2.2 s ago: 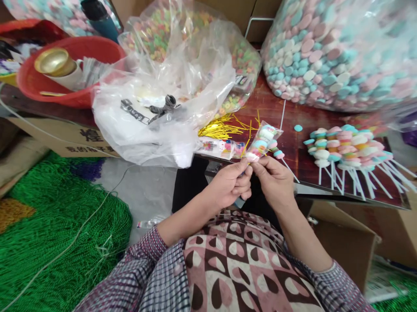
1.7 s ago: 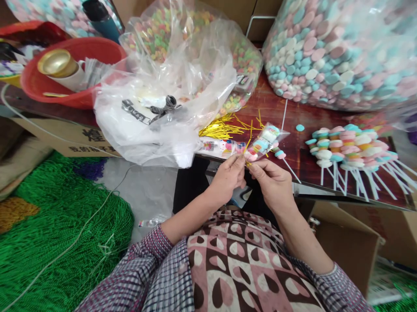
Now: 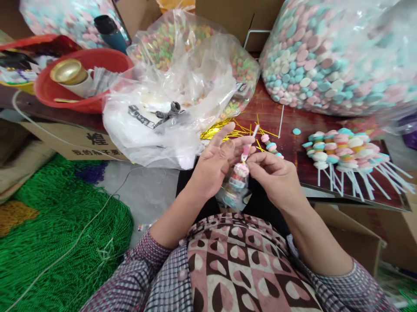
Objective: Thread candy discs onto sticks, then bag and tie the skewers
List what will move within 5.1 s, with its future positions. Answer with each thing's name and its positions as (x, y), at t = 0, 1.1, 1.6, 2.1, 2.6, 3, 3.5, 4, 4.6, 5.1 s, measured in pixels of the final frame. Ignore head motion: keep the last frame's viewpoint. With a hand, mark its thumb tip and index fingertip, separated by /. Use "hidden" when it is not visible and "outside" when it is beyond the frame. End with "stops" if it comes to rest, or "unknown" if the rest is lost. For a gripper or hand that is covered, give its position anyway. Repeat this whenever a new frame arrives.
bagged candy skewer: (237, 181) (301, 187) (335, 233) hidden hidden hidden hidden hidden hidden hidden
small clear printed candy bag: hidden hidden (227, 151) (224, 147) (253, 161) (261, 175) (257, 172) (257, 174) (255, 176) (229, 153)
left hand: (237, 138)/(241, 128) (286, 203)/(292, 197) (219, 145)/(216, 141) (218, 138)/(217, 142) (253, 160)/(253, 154) (257, 175)/(252, 174) (251, 163)/(243, 168) (247, 162)/(238, 172) (249, 166)/(241, 176) (229, 151)/(222, 166)
right hand: (244, 163)/(246, 164) (292, 198)/(287, 196) (343, 248)/(350, 250) unknown

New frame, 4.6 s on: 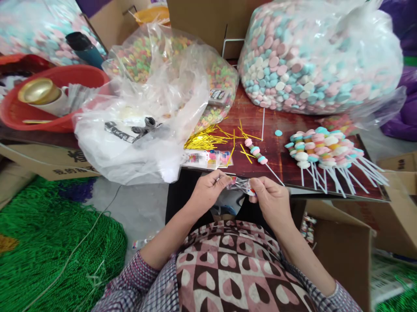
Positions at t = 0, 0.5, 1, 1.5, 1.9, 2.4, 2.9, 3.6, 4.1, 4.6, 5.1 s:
pink and blue candy skewer: (255, 151) (255, 152) (269, 173) (264, 187) (260, 188) (254, 191) (251, 194) (250, 191) (249, 189) (241, 188) (239, 178)
small clear printed candy bag: (240, 184) (212, 163) (213, 162) (230, 180) (230, 179) (233, 183) (232, 184) (230, 183) (230, 181) (226, 177) (222, 166)
left hand: (232, 175)/(227, 185) (212, 162)/(206, 177) (209, 160)/(210, 178) (213, 166)/(213, 179) (213, 168)/(213, 180) (222, 173)/(214, 184) (222, 170)/(212, 181) (223, 173)/(213, 184) (222, 171)/(213, 181) (214, 164)/(218, 161) (213, 173)/(229, 148)
right hand: (250, 176)/(250, 189) (269, 169)/(266, 167) (280, 190)/(283, 186) (291, 198)/(286, 196) (292, 204)/(285, 200) (277, 202)/(275, 202) (279, 202)/(278, 212) (274, 199)/(271, 204) (268, 200)/(269, 202) (262, 197)/(259, 201) (253, 192)/(248, 199)

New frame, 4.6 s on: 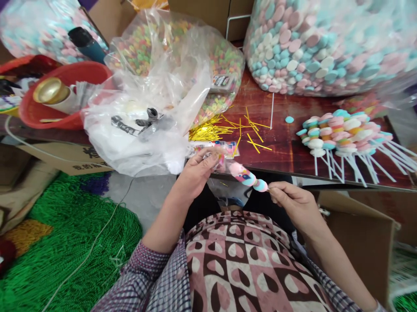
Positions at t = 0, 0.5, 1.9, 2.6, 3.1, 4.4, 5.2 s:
pink and blue candy skewer: (248, 178) (245, 168) (233, 171) (232, 171) (235, 171) (239, 169) (259, 141)
small clear printed candy bag: (231, 166) (226, 154) (216, 149) (215, 151) (216, 151) (223, 148) (233, 160)
left hand: (218, 153)/(223, 151) (217, 161)/(233, 136) (218, 143)/(229, 139) (224, 150)/(234, 158) (241, 165)/(247, 164) (219, 145)/(228, 142) (234, 154)/(231, 156)
right hand: (270, 187)/(267, 192) (260, 182)/(255, 189) (249, 185)/(245, 190) (247, 185)/(243, 194) (245, 189)/(242, 187) (252, 185)/(249, 187) (258, 163)/(254, 165)

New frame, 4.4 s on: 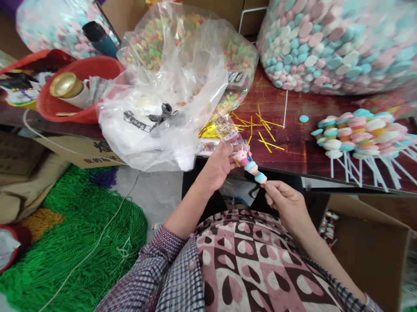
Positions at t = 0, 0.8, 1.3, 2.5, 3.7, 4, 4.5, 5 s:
pink and blue candy skewer: (251, 167) (275, 139) (293, 144) (286, 177) (269, 178) (268, 178) (261, 172) (249, 165)
small clear printed candy bag: (236, 145) (245, 158) (253, 166) (248, 159) (249, 165) (249, 166) (243, 155) (234, 147)
left hand: (233, 142)/(241, 139) (247, 152)/(244, 154) (246, 154)/(240, 162) (230, 141)/(233, 153) (237, 148)/(237, 159) (239, 149)/(238, 160) (241, 150)/(241, 149) (251, 152)/(252, 153)
right hand: (264, 184)/(260, 186) (273, 161)/(267, 164) (275, 162)/(274, 170) (308, 197)/(299, 194) (294, 197)/(294, 201) (294, 194)/(292, 197) (281, 190)/(277, 196) (266, 186)/(259, 187)

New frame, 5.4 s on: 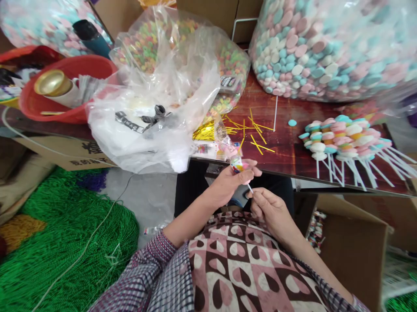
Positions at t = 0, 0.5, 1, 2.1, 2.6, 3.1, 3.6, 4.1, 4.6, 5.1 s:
pink and blue candy skewer: (239, 165) (235, 168) (237, 167) (236, 166) (232, 173) (230, 169) (231, 155) (243, 153) (235, 151) (235, 149)
small clear printed candy bag: (229, 147) (226, 153) (231, 155) (231, 158) (225, 164) (227, 165) (231, 155) (243, 153) (235, 151) (235, 149)
left hand: (254, 169)/(253, 162) (236, 147)/(239, 154) (248, 158)/(249, 164) (251, 161)/(252, 169) (225, 144)/(228, 146) (235, 151)/(234, 166) (247, 157)/(250, 164) (253, 172)/(249, 180) (237, 153)/(245, 155) (253, 163)/(256, 158)
right hand: (253, 191)/(247, 197) (253, 192)/(250, 193) (251, 189)/(246, 194) (250, 188)/(245, 191) (250, 190)/(243, 190) (245, 191)/(242, 191) (246, 185)/(243, 189) (256, 180)/(253, 181) (252, 181)/(247, 182) (243, 184)/(238, 188)

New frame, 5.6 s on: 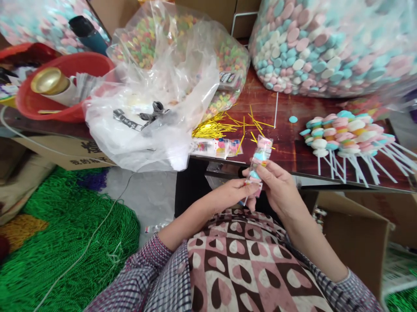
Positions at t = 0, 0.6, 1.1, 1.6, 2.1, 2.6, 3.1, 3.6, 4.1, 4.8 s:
pink and blue candy skewer: (260, 159) (261, 156) (256, 157) (257, 162) (261, 170) (262, 177) (266, 168) (256, 156) (225, 139) (223, 140)
small clear printed candy bag: (260, 159) (261, 156) (256, 157) (257, 162) (261, 170) (262, 177) (266, 168) (256, 156) (225, 139) (223, 140)
left hand: (263, 183)/(253, 203) (259, 184)/(249, 206) (256, 188)/(251, 204) (257, 190)/(251, 205) (263, 186)/(259, 190) (267, 195)/(263, 200) (259, 185)/(251, 190) (247, 169)/(243, 178) (229, 151)/(229, 163) (229, 151)/(228, 163)
right hand: (255, 166)/(250, 163) (247, 174)/(236, 178) (253, 178)/(240, 178) (255, 173)/(245, 166) (260, 157)/(264, 144) (265, 163)/(265, 152) (268, 163)/(269, 157) (265, 151)/(260, 146) (271, 142)/(270, 144) (267, 136)/(267, 137)

